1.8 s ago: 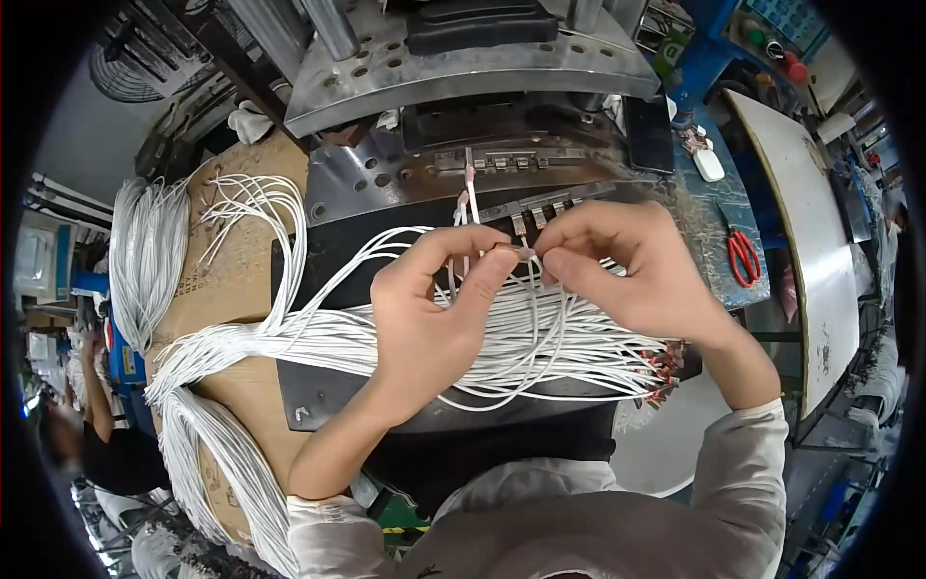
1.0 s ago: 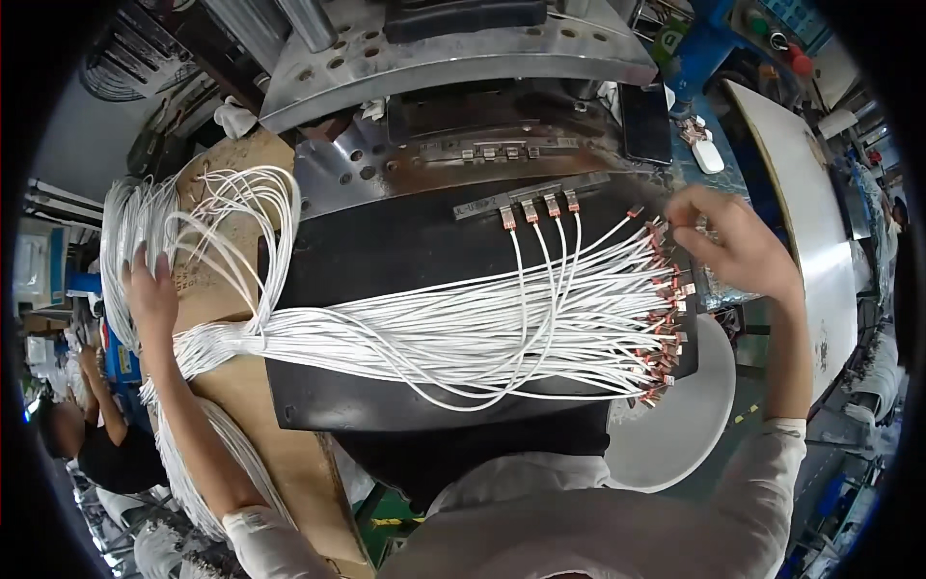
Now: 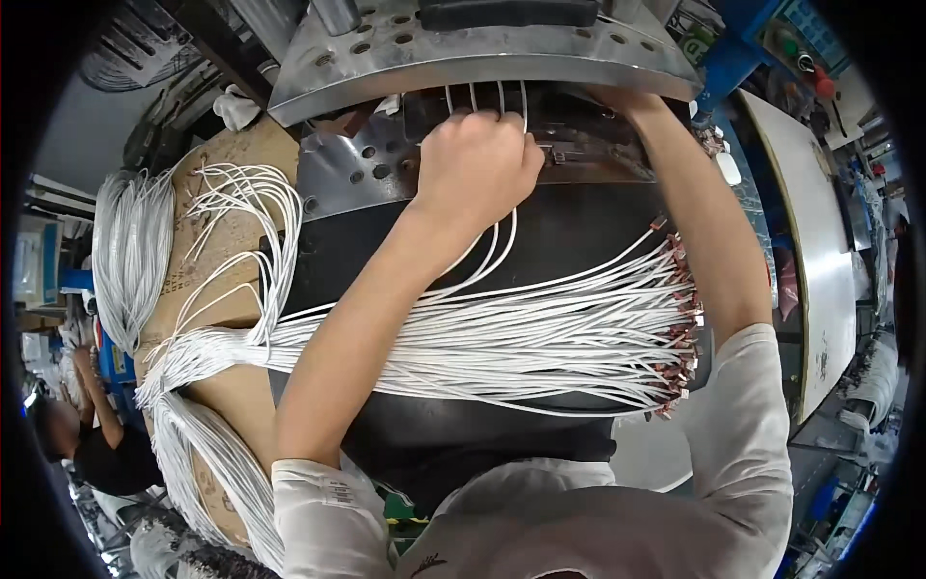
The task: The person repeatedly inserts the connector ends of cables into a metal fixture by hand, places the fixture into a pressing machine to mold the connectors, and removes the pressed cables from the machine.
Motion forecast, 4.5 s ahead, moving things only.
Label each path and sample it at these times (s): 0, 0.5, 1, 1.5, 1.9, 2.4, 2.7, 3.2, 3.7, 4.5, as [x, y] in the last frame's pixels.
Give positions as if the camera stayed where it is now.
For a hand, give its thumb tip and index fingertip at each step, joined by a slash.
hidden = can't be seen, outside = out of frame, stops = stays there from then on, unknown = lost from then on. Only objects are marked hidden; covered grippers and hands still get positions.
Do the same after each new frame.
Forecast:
set of four white cables: [492, 159] [485, 166] [336, 204] stops
set of four white cables: hidden hidden hidden hidden hidden hidden hidden [533, 275] [511, 176] [498, 337]
left hand: [528, 141]/[507, 146] [526, 148]/[496, 135] [407, 471]/[430, 442] [397, 435]/[399, 414] [502, 481]/[514, 439] [415, 258]/[420, 225] [444, 316]/[436, 301] [441, 282]/[443, 273] [371, 236]/[391, 237] [533, 265]/[546, 267]
right hand: [562, 72]/[563, 37] [545, 69]/[548, 31] [591, 446]/[589, 434] [611, 410]/[601, 385] [546, 515]/[509, 489] [568, 248]/[557, 234] [557, 241]/[547, 222] [616, 267]/[600, 223] [618, 241]/[606, 234] [553, 177]/[557, 132]

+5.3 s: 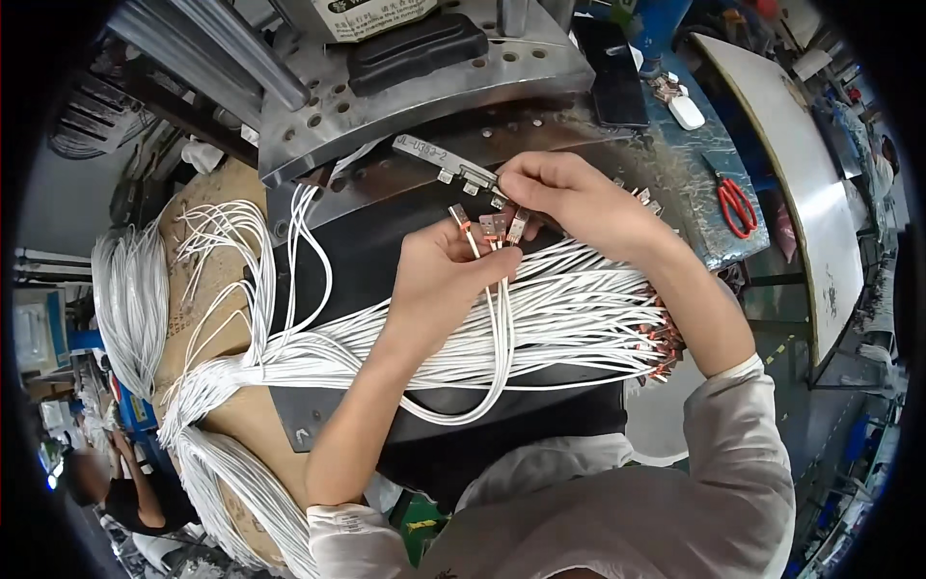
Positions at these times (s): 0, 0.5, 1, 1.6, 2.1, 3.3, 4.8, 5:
metal fixture bar: hidden hidden hidden hidden hidden [434, 131] [465, 137] [465, 137]
metal fixture bar: [463, 168] [462, 176] [470, 192] [480, 205] [484, 204] [465, 182] hidden hidden
set of four white cables: [304, 224] [304, 224] [304, 224] [304, 224] [304, 224] [392, 218] hidden hidden
set of four white cables: [498, 311] [499, 311] [507, 301] [518, 301] [522, 300] [521, 255] [437, 150] [438, 150]
left hand: [521, 254]/[511, 238] [506, 248]/[504, 237] [492, 236]/[493, 231] [488, 252]/[494, 244] [509, 274]/[506, 255] [443, 245]/[427, 258] [459, 126]/[441, 137] [465, 125]/[444, 139]
right hand: [502, 179]/[495, 202] [505, 186]/[499, 205] [507, 220]/[498, 209] [516, 239]/[508, 211] [519, 231]/[509, 204] [511, 99]/[516, 81] [495, 51]/[490, 28] [489, 57]/[486, 34]

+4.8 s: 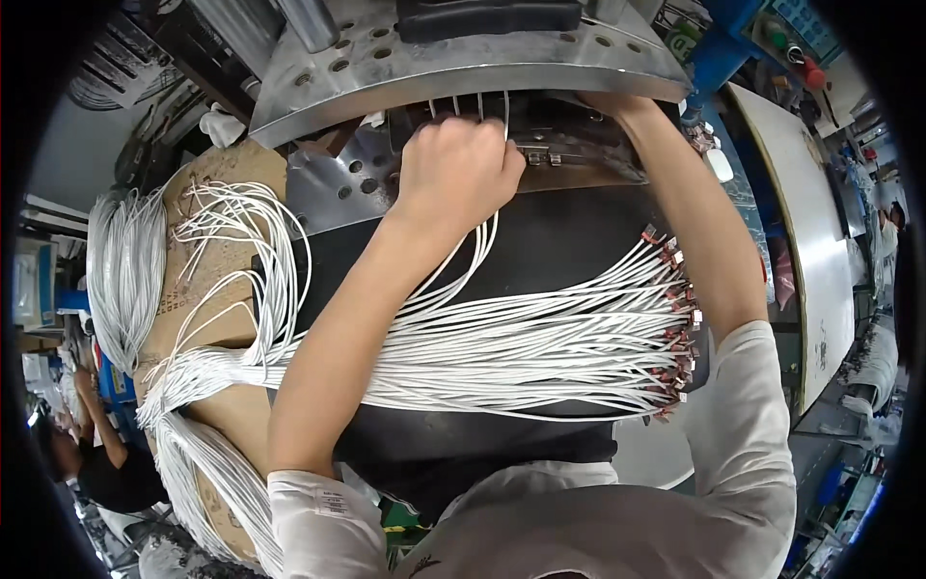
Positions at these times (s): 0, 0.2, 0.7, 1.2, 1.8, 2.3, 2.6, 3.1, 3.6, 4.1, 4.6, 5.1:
metal fixture bar: [532, 156] [532, 156] [532, 156] [532, 156] [532, 156] [532, 156] [532, 156] [532, 156] [532, 156] [532, 156] [532, 156] [516, 182]
set of four white cables: [477, 166] [476, 166] [479, 173] [342, 226] stops
set of four white cables: hidden hidden hidden hidden hidden hidden hidden hidden [527, 287] [593, 294] [503, 347] [519, 343]
left hand: [505, 146]/[484, 154] [509, 145]/[484, 156] [526, 153]/[493, 136] [488, 558]/[515, 486] [393, 442]/[399, 420] [485, 543]/[507, 506] [491, 301]/[514, 268] [450, 332]/[443, 312] [444, 288]/[441, 280] [577, 321]/[571, 332] [540, 287]/[553, 272] [549, 291]/[544, 267]
right hand: [542, 73]/[542, 49] [535, 78]/[537, 54] [547, 105]/[520, 72] [626, 522]/[576, 510] [619, 409]/[599, 390] [549, 499]/[526, 477] [549, 348]/[532, 295] [543, 248]/[536, 229] [603, 297]/[583, 256] [710, 220]/[678, 218] [539, 180]/[542, 123] [549, 213]/[546, 221]

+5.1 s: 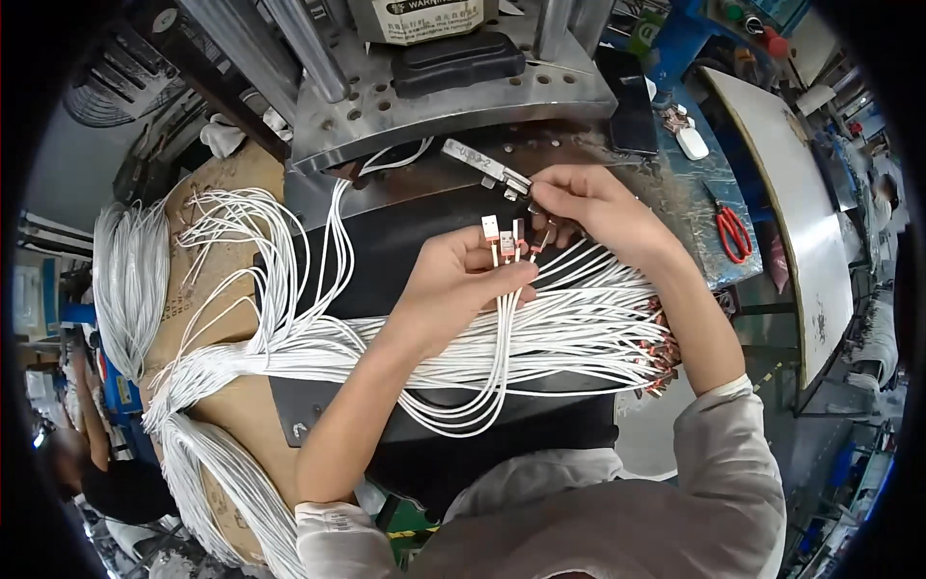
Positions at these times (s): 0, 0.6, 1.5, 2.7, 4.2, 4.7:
metal fixture bar: [495, 171] [494, 180] [504, 206] [514, 202] [514, 202] [460, 113]
set of four white cables: [506, 318] [515, 316] [524, 314] [548, 281] [548, 281] [499, 194]
left hand: [531, 267]/[526, 247] [530, 265]/[518, 247] [516, 248]/[514, 245] [476, 251]/[462, 227] [488, 297]/[477, 252] [559, 249]/[524, 248]
right hand: [526, 196]/[526, 205] [529, 199]/[519, 216] [531, 249]/[517, 222] [524, 189]/[506, 162] [600, 193]/[596, 186] [518, 109]/[505, 98]

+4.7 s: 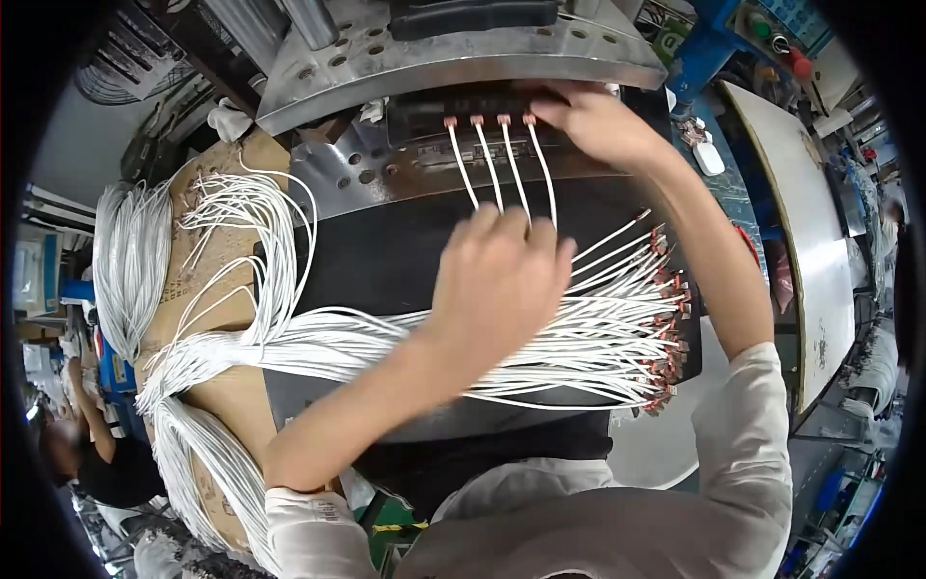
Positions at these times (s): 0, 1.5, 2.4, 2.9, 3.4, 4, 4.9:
set of four white cables: [509, 195] [325, 202] stops
set of four white cables: hidden hidden hidden hidden [443, 260] [463, 221] [542, 320]
left hand: [568, 259]/[531, 254] [399, 432]/[401, 415] [514, 319]/[516, 278] [421, 320]/[412, 291] [328, 264]/[327, 262] [349, 255]/[346, 254] [598, 243]/[601, 251]
right hand: [535, 109]/[521, 96] [636, 401]/[604, 382] [562, 526]/[515, 490] [630, 335]/[620, 250] [528, 318]/[531, 290] [565, 286]/[558, 279] [554, 181]/[538, 189]

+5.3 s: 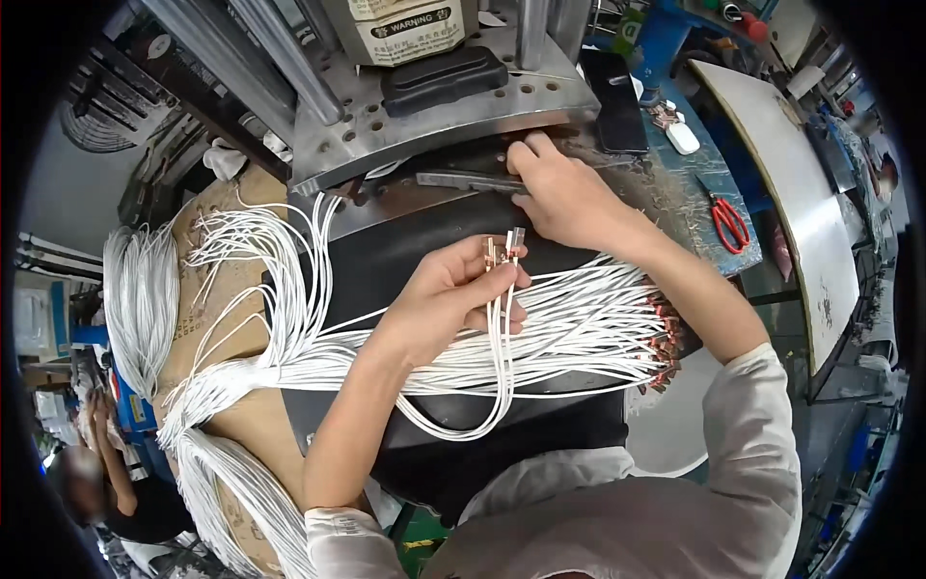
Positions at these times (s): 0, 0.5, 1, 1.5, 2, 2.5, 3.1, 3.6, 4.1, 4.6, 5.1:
metal fixture bar: [477, 181] [488, 179] [477, 196] [490, 209] [505, 213] [502, 206] [521, 200] [521, 200] [521, 200] [489, 211] hidden
set of four white cables: [321, 232] [321, 232] [321, 232] [321, 232] [321, 232] [321, 232] [348, 186] [458, 204] [263, 230] hidden hidden
set of four white cables: [501, 333] [514, 317] [515, 321] [526, 315] [538, 308] [539, 293] [543, 282] [543, 282] [543, 282] [519, 271] [451, 170]
left hand: [512, 261]/[523, 251] [530, 267]/[520, 254] [527, 264]/[517, 260] [529, 258]/[522, 264] [520, 261]/[522, 266] [508, 228]/[511, 234] [445, 149]/[449, 117] [500, 227]/[486, 230] [178, 257]/[187, 251] [579, 294]/[543, 259] [476, 157]/[461, 158]
right hand: [513, 196]/[519, 170] [526, 198]/[513, 210] [521, 210]/[510, 219] [530, 219]/[518, 222] [531, 244]/[521, 224] [525, 222]/[514, 203] [484, 66]/[480, 49] [528, 142]/[527, 122] [508, 177]/[511, 169] [555, 203]/[535, 187] [510, 65]/[506, 44]

